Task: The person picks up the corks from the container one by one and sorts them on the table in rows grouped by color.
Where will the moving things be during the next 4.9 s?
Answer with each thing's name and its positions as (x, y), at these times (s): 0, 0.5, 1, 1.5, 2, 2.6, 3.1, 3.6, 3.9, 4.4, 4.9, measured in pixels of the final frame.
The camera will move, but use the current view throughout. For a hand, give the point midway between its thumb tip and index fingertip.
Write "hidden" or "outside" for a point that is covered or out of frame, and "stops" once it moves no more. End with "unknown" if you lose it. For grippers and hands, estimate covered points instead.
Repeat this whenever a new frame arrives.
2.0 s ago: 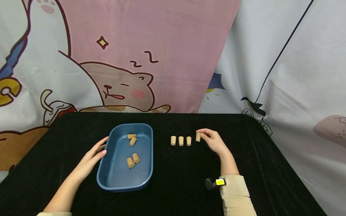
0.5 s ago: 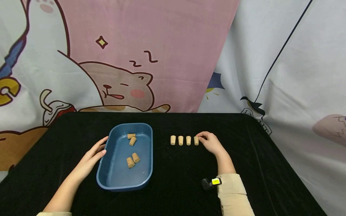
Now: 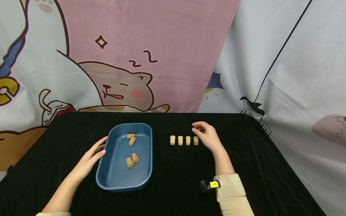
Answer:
brown cork: (135, 158) (135, 158) (135, 158) (135, 158) (135, 158) (135, 158) (136, 158) (135, 159) (134, 157) (132, 152) (137, 147)
right hand: (196, 127) (180, 127) (155, 138) (140, 147) (137, 152) (137, 156) (138, 158) (140, 158) (139, 156) (138, 152) (141, 149)

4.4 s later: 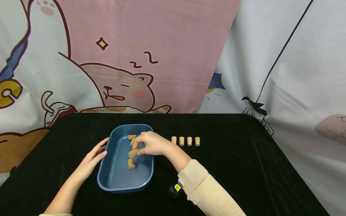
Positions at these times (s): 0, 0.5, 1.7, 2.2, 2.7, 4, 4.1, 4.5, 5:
brown cork: (134, 153) (137, 148) (159, 146) (171, 147) (174, 151) stops
right hand: (139, 153) (142, 150) (162, 147) (173, 148) (177, 152) (175, 149) (173, 149) (157, 148) (140, 153)

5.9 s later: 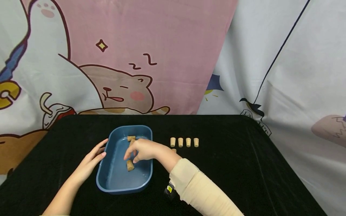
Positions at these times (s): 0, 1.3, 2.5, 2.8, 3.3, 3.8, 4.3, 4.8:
brown cork: (130, 166) (129, 166) (122, 156) (125, 152) (137, 148) (158, 141) (173, 142) (180, 144)
right hand: (132, 162) (132, 168) (125, 158) (127, 152) (138, 148) (161, 143) (176, 143) (183, 145)

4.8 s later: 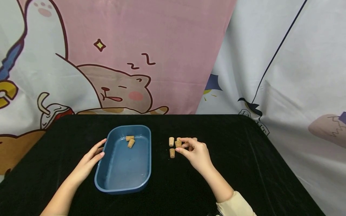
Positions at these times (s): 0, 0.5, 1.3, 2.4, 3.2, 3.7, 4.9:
brown cork: (178, 144) (181, 148) (181, 152) hidden (180, 152) stops
right hand: (181, 145) (184, 149) (184, 152) (176, 143) (139, 139) (131, 137) (134, 142)

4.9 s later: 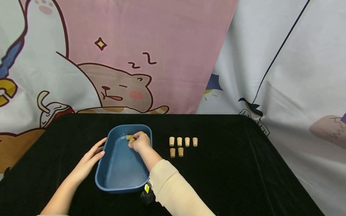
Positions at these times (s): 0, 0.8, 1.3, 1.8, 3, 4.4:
brown cork: (131, 142) (131, 143) (131, 139) (129, 136) (151, 139) (188, 151)
right hand: (134, 141) (134, 143) (134, 140) (131, 135) (155, 140) (193, 151)

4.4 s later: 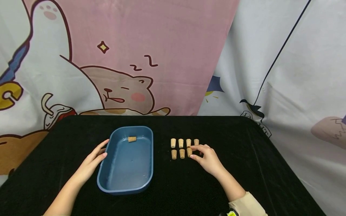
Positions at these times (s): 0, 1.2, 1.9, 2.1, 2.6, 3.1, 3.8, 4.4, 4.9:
right hand: (194, 153) (188, 146) (161, 139) (153, 139) (138, 136) (133, 136) (133, 140) stops

